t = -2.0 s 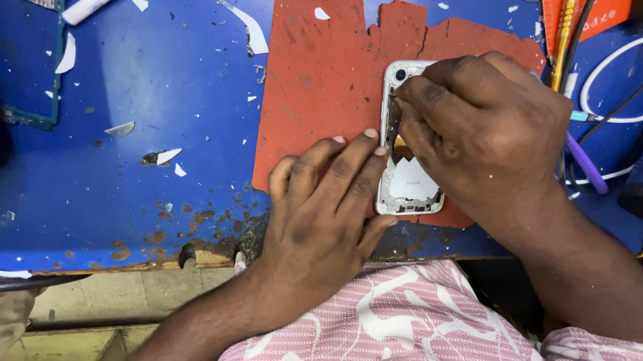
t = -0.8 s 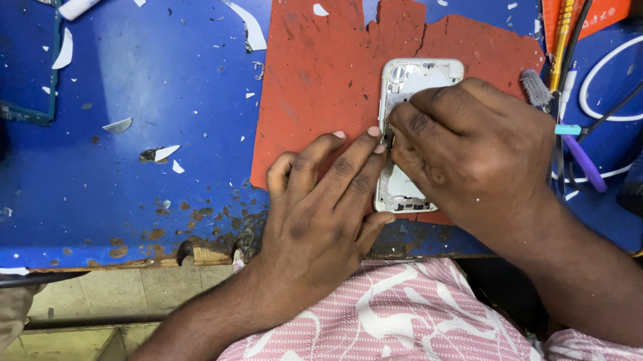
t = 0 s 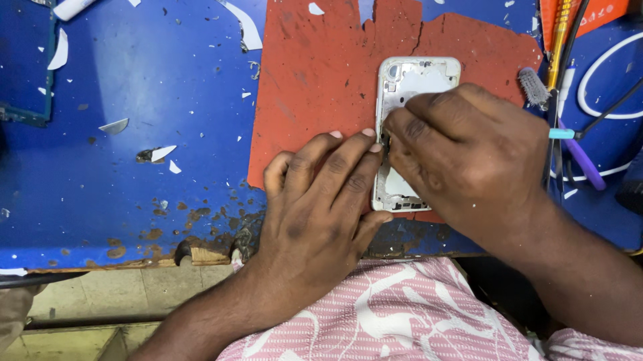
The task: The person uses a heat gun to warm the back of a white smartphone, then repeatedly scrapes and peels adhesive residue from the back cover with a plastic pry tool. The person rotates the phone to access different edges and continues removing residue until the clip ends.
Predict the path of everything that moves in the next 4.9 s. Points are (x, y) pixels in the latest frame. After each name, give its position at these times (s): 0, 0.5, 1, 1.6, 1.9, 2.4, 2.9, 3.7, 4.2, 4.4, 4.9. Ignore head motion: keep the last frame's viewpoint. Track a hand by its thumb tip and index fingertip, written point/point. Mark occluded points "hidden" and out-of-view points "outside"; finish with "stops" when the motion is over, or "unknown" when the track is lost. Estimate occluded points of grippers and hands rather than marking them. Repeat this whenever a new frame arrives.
white smartphone with broken back: (415, 134) (415, 132) (415, 130) (415, 125) (415, 123) (415, 121) (401, 127) (401, 127) (401, 127) (394, 127) (401, 138)
teal pry tool with blade: (507, 133) (503, 150) (497, 166) (492, 185) (490, 191) (499, 180) (481, 180) (450, 178) (467, 161) (474, 161) (483, 164)
left hand: (389, 218)/(374, 147) (386, 218)/(363, 135) (389, 215)/(365, 123) (383, 208)/(370, 120) (385, 206)/(367, 117) (378, 200)/(367, 114) (364, 248)/(357, 214) (355, 224)/(352, 186) (333, 141)/(411, 82) (334, 142)/(448, 53) (344, 183)/(355, 81)
right hand: (391, 137)/(394, 114) (387, 159)/(390, 133) (383, 177)/(389, 149) (385, 200)/(390, 178) (383, 208)/(387, 187) (401, 201)/(407, 196) (475, 174)/(485, 174) (453, 175)/(456, 169) (478, 171)/(471, 151) (486, 174)/(481, 152) (484, 172)/(485, 160)

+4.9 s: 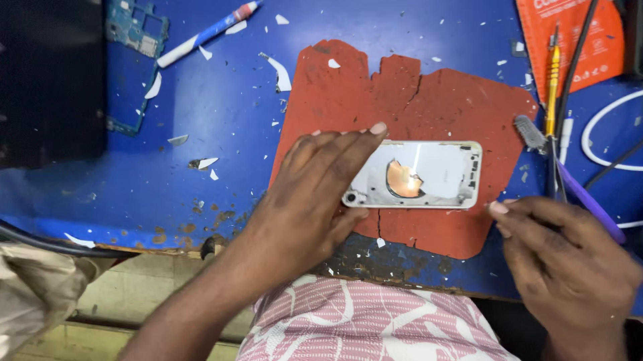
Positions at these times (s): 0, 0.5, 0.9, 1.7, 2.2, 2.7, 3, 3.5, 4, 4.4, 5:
white smartphone with broken back: (410, 174) (415, 181) (422, 168) (422, 168) (422, 168) (422, 168) (422, 164) (422, 173) (422, 173) (415, 170) (398, 157)
teal pry tool with blade: (502, 211) (512, 247) (531, 217) (546, 234) (542, 240) (512, 227) (502, 215) (463, 220) (444, 234) (511, 214) (487, 158)
left hand: (365, 213)/(375, 126) (369, 239)/(369, 154) (316, 190)/(319, 162) (313, 270)/(312, 247) (289, 262)/(286, 256) (340, 232)/(348, 210) (377, 188)/(372, 127) (422, 226)/(418, 190) (367, 228)/(361, 230) (349, 195)/(361, 151) (355, 220)/(391, 191)
right hand: (505, 219)/(503, 206) (474, 241)/(469, 224) (534, 225)/(536, 201) (545, 237)/(555, 218) (544, 242)/(553, 222) (513, 228)/(517, 208) (509, 222)/(510, 202) (466, 226)/(474, 190) (451, 244)/(445, 220) (504, 218)/(512, 203) (486, 169)/(501, 145)

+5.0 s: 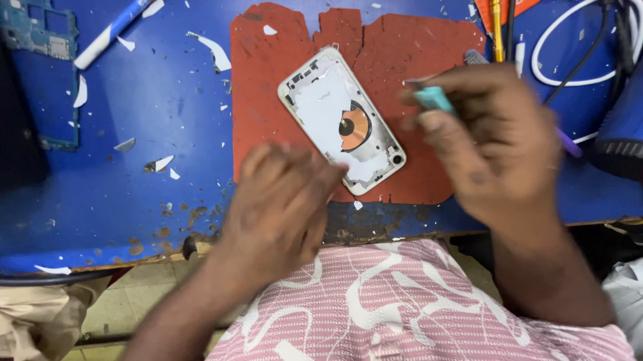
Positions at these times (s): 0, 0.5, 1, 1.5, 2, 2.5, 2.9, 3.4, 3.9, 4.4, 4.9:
white smartphone with broken back: (342, 120) (339, 136) (339, 143) stops
teal pry tool with blade: (438, 102) (433, 179) (452, 182) (455, 180) (453, 182) (450, 180) (448, 176) (447, 169) (450, 173) (454, 177) (453, 179)
left hand: (322, 192)/(348, 156) (355, 204)/(370, 113) (361, 213)/(362, 111) (363, 213)/(365, 108) (364, 214)/(362, 109) (360, 212)/(360, 108) (357, 208)/(355, 106) (359, 198)/(352, 82) (363, 199)/(355, 78) (363, 203)/(358, 89) (365, 208)/(362, 96)
right hand: (439, 114)/(450, 86) (418, 189)/(414, 174) (406, 198)/(398, 174) (404, 193)/(398, 173) (398, 189)/(396, 172) (399, 188)/(393, 168) (395, 180)/(390, 163) (395, 169)/(391, 155) (402, 166)/(401, 153) (403, 180)/(399, 163) (404, 183)/(397, 166)

